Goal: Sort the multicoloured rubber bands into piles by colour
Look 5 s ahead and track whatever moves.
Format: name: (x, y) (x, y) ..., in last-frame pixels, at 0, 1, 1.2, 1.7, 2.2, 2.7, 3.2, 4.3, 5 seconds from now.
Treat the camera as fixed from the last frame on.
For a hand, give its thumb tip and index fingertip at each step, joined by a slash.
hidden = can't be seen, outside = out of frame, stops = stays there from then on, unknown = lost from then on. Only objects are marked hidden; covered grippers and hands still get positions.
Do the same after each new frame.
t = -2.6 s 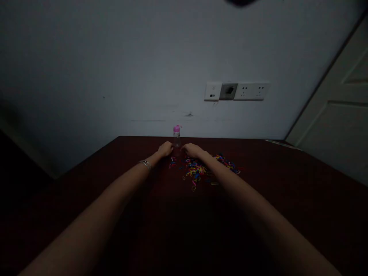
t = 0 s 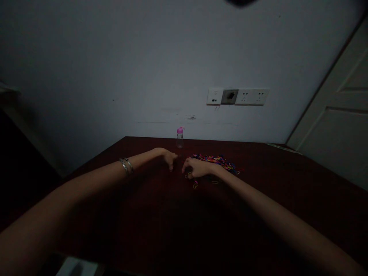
left hand: (172, 169)/(177, 165) (177, 165)/(178, 163) (182, 164)/(184, 164) (199, 164)/(201, 158) (204, 156)/(207, 155) (202, 160)/(201, 159) (201, 153)/(202, 153) (175, 142)/(172, 138) (183, 141)/(173, 133)
right hand: (190, 178)/(184, 174) (200, 189)/(189, 183) (197, 184)/(191, 184) (217, 164)/(216, 158) (218, 158)/(213, 158) (219, 161)/(220, 163) (216, 158)/(214, 153) (204, 194)/(200, 188) (238, 157)/(238, 159)

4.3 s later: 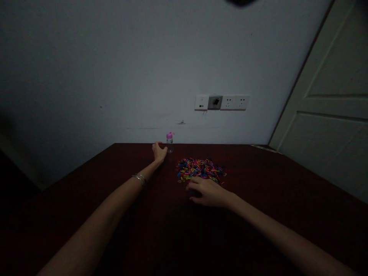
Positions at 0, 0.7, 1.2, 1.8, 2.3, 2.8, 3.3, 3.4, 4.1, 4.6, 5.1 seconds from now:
small clear bottle with pink lid: (170, 143) (170, 143) (170, 142) (187, 140) (189, 142) stops
left hand: (165, 148)/(162, 144) (173, 146)/(163, 139) (174, 146)/(166, 140) (191, 145)/(187, 141) (193, 146)/(189, 143) (194, 150)/(188, 145) (183, 146)/(180, 143) (179, 147)/(179, 144) (177, 157)/(179, 163) (181, 166)/(177, 171) (174, 178)/(175, 178)
right hand: (192, 199)/(189, 193) (225, 160)/(225, 162) (226, 164)/(225, 166) (225, 165)/(224, 167) (225, 165)/(224, 167) (225, 165)/(225, 168) (226, 165)/(224, 167) (226, 165)/(224, 166) (232, 165)/(229, 164) (228, 169)/(225, 168) (207, 187)/(203, 185)

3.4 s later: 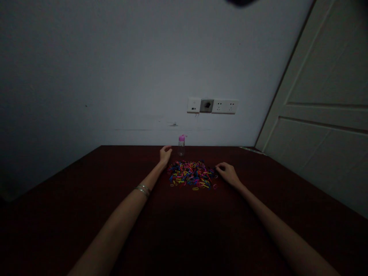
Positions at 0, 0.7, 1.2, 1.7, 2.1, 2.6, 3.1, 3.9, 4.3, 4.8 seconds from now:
yellow band: (195, 189) (195, 189) (195, 189) (195, 188) (194, 192) (194, 195) (182, 194) (179, 199) stops
yellow band: hidden hidden hidden hidden hidden hidden hidden (173, 185) (177, 187) (178, 196)
left hand: (171, 150)/(171, 146) (169, 160)/(171, 167) (172, 169)/(169, 175) (166, 182)/(167, 182) (166, 185)/(169, 185) (168, 188)/(170, 185) (168, 186)/(170, 185) (169, 185)/(171, 186) (172, 187)/(175, 189) (178, 196)/(179, 195)
right hand: (217, 167)/(215, 168) (223, 167)/(219, 166) (218, 171)/(216, 171) (199, 190)/(195, 188) (198, 189)/(191, 187) (200, 194)/(193, 189) (188, 193)/(180, 188) (201, 183)/(195, 179) (203, 180)/(198, 178) (204, 180)/(198, 177)

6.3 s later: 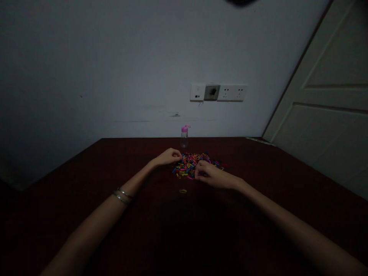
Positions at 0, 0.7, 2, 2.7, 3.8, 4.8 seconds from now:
yellow band: (179, 176) (178, 174) (183, 187) stops
pink band: hidden hidden (190, 178) (190, 178) (212, 188) (212, 193)
left hand: (182, 159)/(182, 161) (174, 175)/(179, 173) (181, 170)/(178, 174) (178, 161)/(174, 169) (177, 163)/(174, 169) (211, 179)/(213, 178)
right hand: (197, 177)/(197, 180) (204, 184)/(204, 185) (207, 179)/(205, 179) (194, 178)/(194, 178) (216, 188)/(215, 190) (225, 175)/(220, 176)

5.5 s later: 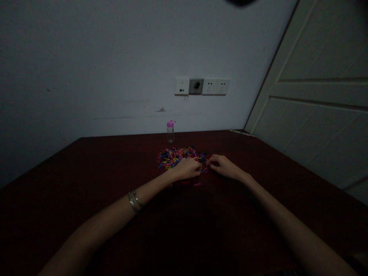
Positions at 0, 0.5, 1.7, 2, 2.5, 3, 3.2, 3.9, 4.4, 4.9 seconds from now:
red band: (200, 172) (200, 172) (185, 184) stops
pink band: hidden hidden (206, 171) (206, 172) (201, 176) (197, 184) stops
yellow band: hidden hidden hidden hidden (170, 170) (170, 170) (170, 170) (170, 169) (169, 179) (171, 181)
left hand: (198, 172)/(198, 173) (198, 172)/(198, 174) (188, 154)/(184, 161) (171, 150)/(169, 156) (168, 159)/(167, 164) (166, 166)/(168, 166) (166, 168)/(168, 167) (166, 169)/(169, 169) (165, 179)/(167, 180) (162, 154)/(160, 160)
right hand: (212, 166)/(206, 166) (211, 166)/(206, 166) (210, 171)/(204, 171) (207, 172)/(206, 173) (202, 176)/(202, 177) (200, 176)/(198, 177) (201, 174)/(198, 174) (202, 173)/(199, 173) (202, 173)/(199, 173) (202, 171)/(200, 170)

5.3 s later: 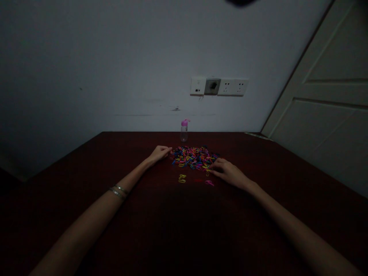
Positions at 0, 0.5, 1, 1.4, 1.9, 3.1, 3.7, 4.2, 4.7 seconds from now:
pink band: hidden (211, 170) (209, 177) (209, 182) stops
yellow band: (208, 174) (208, 174) (208, 174) (208, 174) (208, 174) (181, 175) stops
yellow band: hidden hidden hidden (210, 169) (210, 169) (211, 169) (184, 180) (185, 184) (185, 184)
left hand: (172, 148)/(171, 154) (172, 149)/(171, 156) (172, 149)/(171, 156) (172, 150)/(171, 155) (208, 175)/(206, 175) (178, 174)/(179, 175) (170, 163)/(170, 167) (174, 165)/(176, 164) (176, 166)/(177, 167)
right hand: (212, 171)/(210, 170) (214, 170)/(213, 170) (212, 176)/(213, 177) (215, 176)/(215, 175) (219, 169)/(216, 169) (213, 170)/(212, 172) (185, 179)/(185, 179) (211, 166)/(209, 168) (214, 166)/(213, 168)

